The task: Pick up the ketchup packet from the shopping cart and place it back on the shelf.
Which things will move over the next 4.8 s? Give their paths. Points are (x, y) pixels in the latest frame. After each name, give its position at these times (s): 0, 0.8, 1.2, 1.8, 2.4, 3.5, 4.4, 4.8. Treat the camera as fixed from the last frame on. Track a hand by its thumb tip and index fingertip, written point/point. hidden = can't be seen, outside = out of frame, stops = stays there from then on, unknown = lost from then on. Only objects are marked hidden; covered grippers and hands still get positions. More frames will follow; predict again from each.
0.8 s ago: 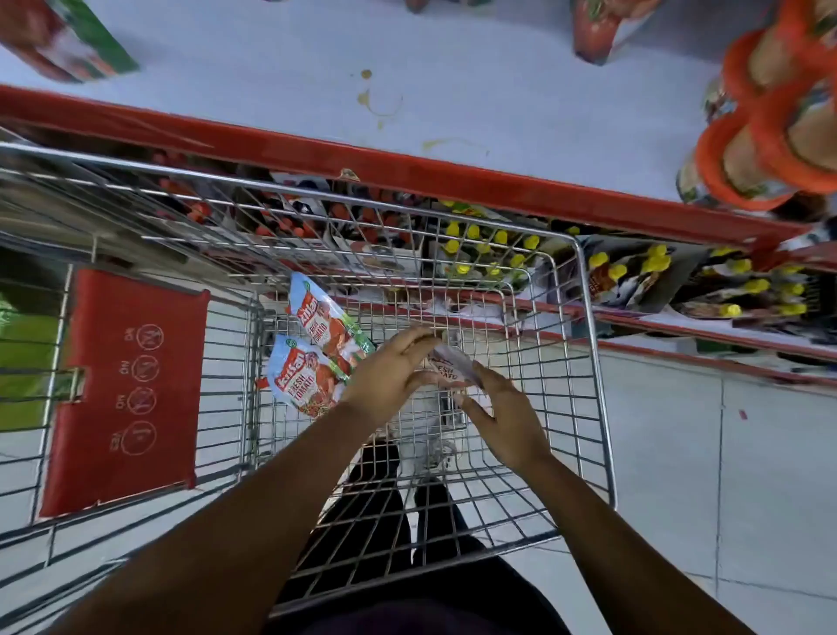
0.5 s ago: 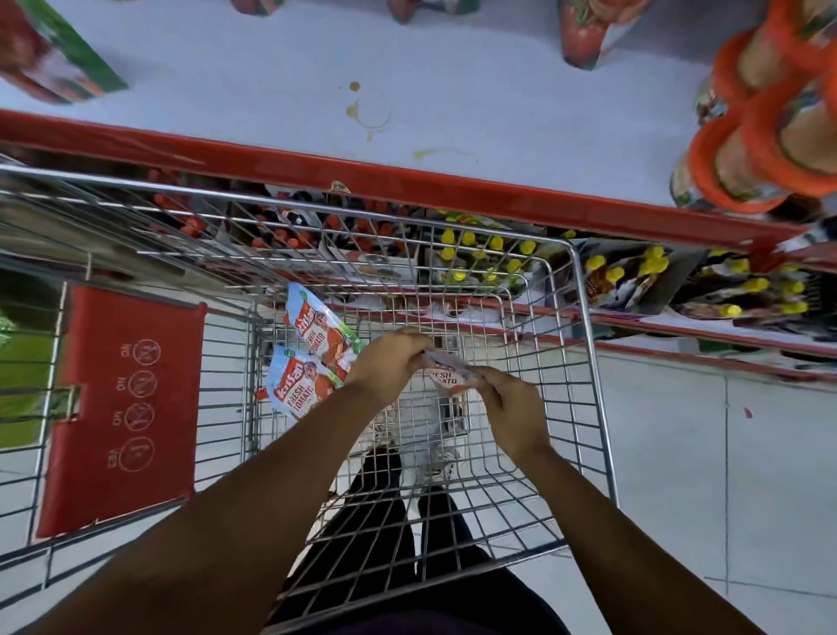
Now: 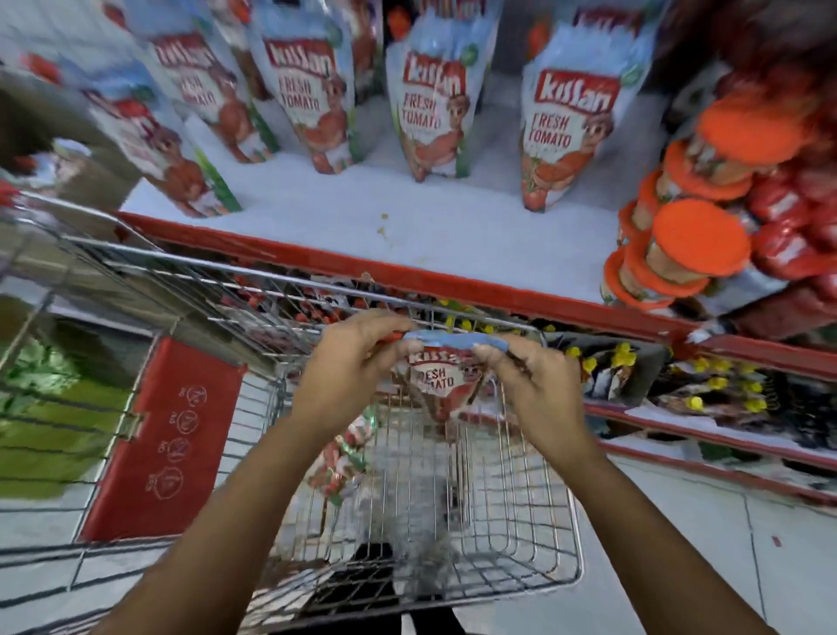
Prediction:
Kissan ketchup pouch: (441, 377) (300, 153) (299, 152) (287, 149) stops
Kissan ketchup pouch: (333, 471) (333, 471) (333, 471) (333, 471) (320, 456) (379, 345) (434, 175) (439, 199)
left hand: (418, 340)/(420, 328) (237, 82)/(243, 71) (229, 87)/(205, 19) (309, 384)/(288, 350) (316, 465)/(326, 485) (363, 389)/(351, 353) (415, 208)/(397, 183) (373, 318)/(344, 275)
right hand: (481, 346)/(470, 331) (307, 84)/(331, 116) (297, 84)/(303, 102) (333, 382)/(344, 341) (337, 456)/(355, 449) (377, 401)/(407, 365) (435, 220)/(460, 204) (389, 321)/(427, 273)

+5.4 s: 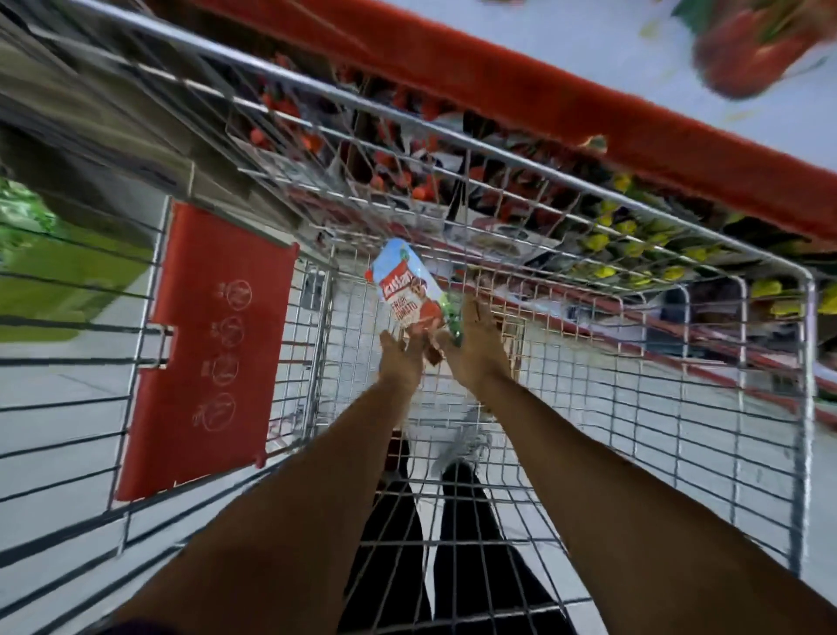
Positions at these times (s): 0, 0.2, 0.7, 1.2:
Kissan ketchup pouch: (413, 293) (409, 292) (474, 343) (631, 373)
left hand: (421, 325)/(402, 329) (399, 312)/(414, 327) (455, 343)/(458, 361) (576, 386)/(589, 365)
right hand: (437, 325)/(469, 292) (414, 316)/(434, 312) (478, 378)/(474, 366) (630, 411)/(616, 401)

